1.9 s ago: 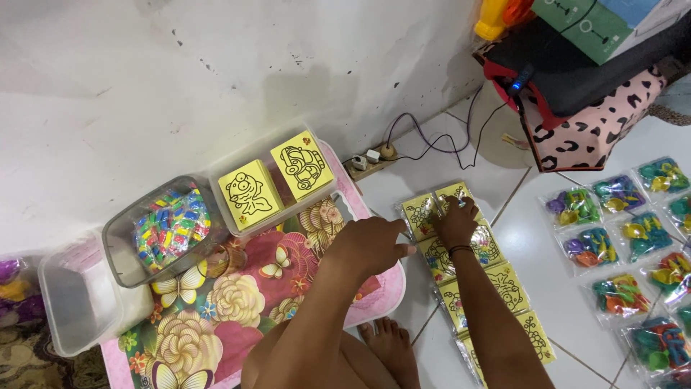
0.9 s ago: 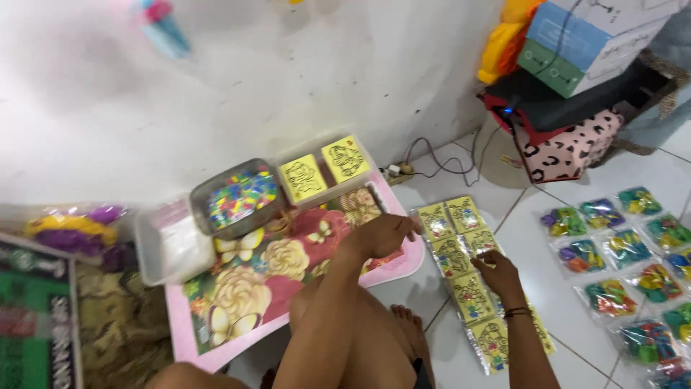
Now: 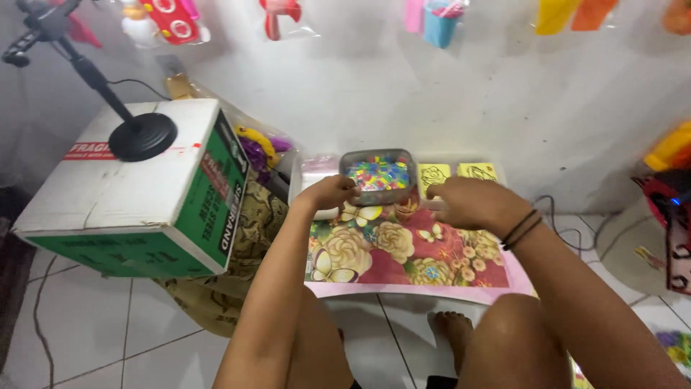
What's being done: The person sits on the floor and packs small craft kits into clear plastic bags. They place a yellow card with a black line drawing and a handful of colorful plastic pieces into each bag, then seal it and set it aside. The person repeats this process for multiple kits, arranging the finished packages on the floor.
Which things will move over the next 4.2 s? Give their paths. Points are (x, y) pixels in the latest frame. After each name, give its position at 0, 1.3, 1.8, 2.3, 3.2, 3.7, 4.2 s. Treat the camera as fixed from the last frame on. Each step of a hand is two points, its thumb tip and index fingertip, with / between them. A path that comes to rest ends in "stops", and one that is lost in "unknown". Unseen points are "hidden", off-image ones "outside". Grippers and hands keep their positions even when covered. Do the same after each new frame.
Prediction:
clear plastic bag: (320, 176) (320, 176) (395, 176) (425, 193) stops
left hand: (354, 194)/(357, 198) (330, 177)/(327, 165) (380, 170)/(414, 155) (431, 170)/(430, 158) (410, 195)/(408, 194) (417, 191)/(418, 193) (411, 200)/(407, 206)
right hand: (437, 217)/(434, 202) (447, 254)/(447, 251) (417, 225)/(418, 174) (458, 209)/(434, 176) (439, 191)/(453, 153) (430, 189)/(446, 159) (445, 181)/(442, 187)

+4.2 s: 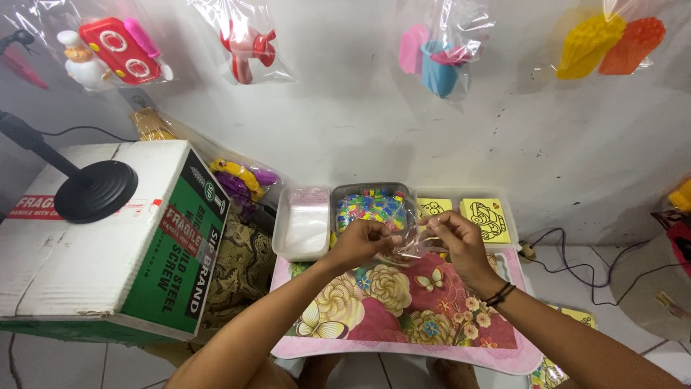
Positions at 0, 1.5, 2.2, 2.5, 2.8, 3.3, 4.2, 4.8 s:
yellow card with car drawing: (486, 219) (489, 219) (485, 211) (467, 191) (454, 185) (447, 204) (426, 222) (405, 242)
left hand: (396, 243)/(393, 248) (390, 240)/(391, 247) (390, 235)/(385, 242) (390, 236)/(386, 240) (388, 236)/(389, 240) (388, 232)/(389, 238) (395, 236)/(396, 243) (396, 236)/(395, 242)
right hand: (434, 221)/(431, 227) (483, 240)/(488, 243) (505, 196)/(494, 188) (495, 185)/(490, 169) (476, 207)/(493, 171) (468, 221)/(468, 203) (456, 226)/(454, 201) (433, 235)/(425, 219)

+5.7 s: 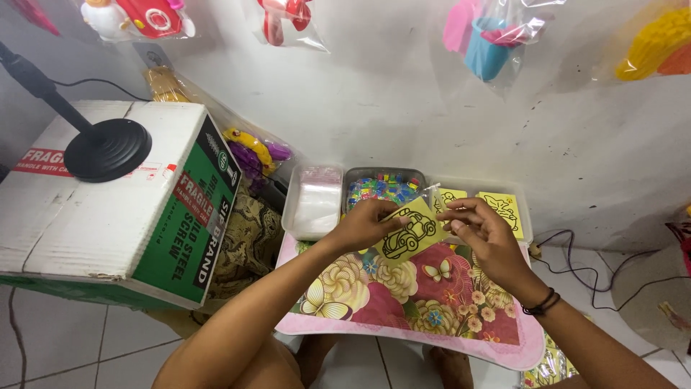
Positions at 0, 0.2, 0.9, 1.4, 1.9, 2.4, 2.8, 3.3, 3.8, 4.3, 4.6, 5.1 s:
yellow card with car drawing: (409, 231) (403, 234) (401, 247) (405, 245) (401, 224) (395, 214) (399, 221) (403, 223) (401, 222) (402, 234) (401, 235) (395, 242)
clear plastic bag: (412, 228) (408, 231) (406, 242) (409, 242) (410, 217) (402, 207) (407, 215) (410, 218) (408, 218) (409, 230) (410, 231) (405, 238)
left hand: (403, 222)/(400, 227) (405, 224)/(403, 229) (413, 235)/(411, 234) (414, 225)/(412, 230) (393, 226)/(396, 212) (388, 215)/(386, 198) (392, 221)/(391, 204) (394, 225)/(394, 207) (392, 226)/(393, 209) (396, 226)/(397, 219) (398, 225)/(398, 223) (395, 215)/(394, 228)
right hand: (455, 224)/(448, 204) (452, 226)/(442, 205) (434, 248)/(439, 202) (441, 240)/(446, 189) (451, 219)/(457, 183) (442, 258)/(434, 249) (442, 248)/(424, 241) (429, 250)/(426, 252) (455, 219)/(446, 202) (480, 188)/(476, 187) (451, 210)/(447, 206) (454, 213)/(450, 208)

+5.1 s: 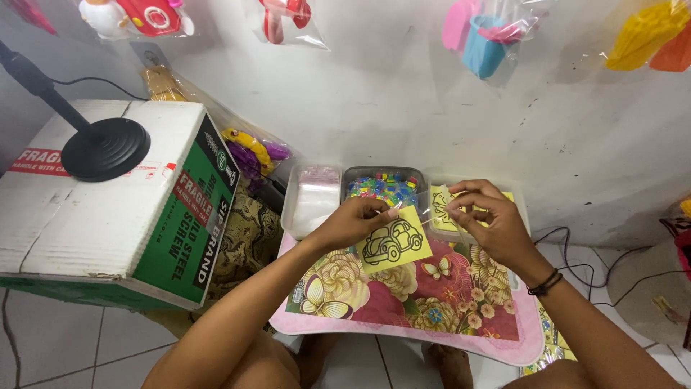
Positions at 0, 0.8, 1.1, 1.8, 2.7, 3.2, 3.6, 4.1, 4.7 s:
yellow card with car drawing: (393, 240) (395, 245) (397, 247) (406, 215) (406, 205) (404, 204) (405, 204) (394, 200) (368, 178)
clear plastic bag: (403, 236) (406, 242) (406, 245) (414, 216) (415, 206) (413, 205) (414, 205) (404, 200) (377, 174)
left hand: (393, 213)/(392, 226) (398, 211)/(394, 234) (401, 213)/(398, 236) (402, 238)/(401, 239) (402, 227)/(400, 229) (400, 224)/(400, 228) (400, 225)/(401, 229) (393, 219)/(392, 224) (373, 198)/(370, 209)
right hand: (451, 211)/(448, 206) (442, 242)/(434, 235) (435, 245)/(426, 241) (445, 223)/(442, 218) (443, 226)/(442, 217) (441, 230)/(442, 221) (439, 229)/(438, 220) (465, 205)/(467, 200) (421, 275)/(409, 264)

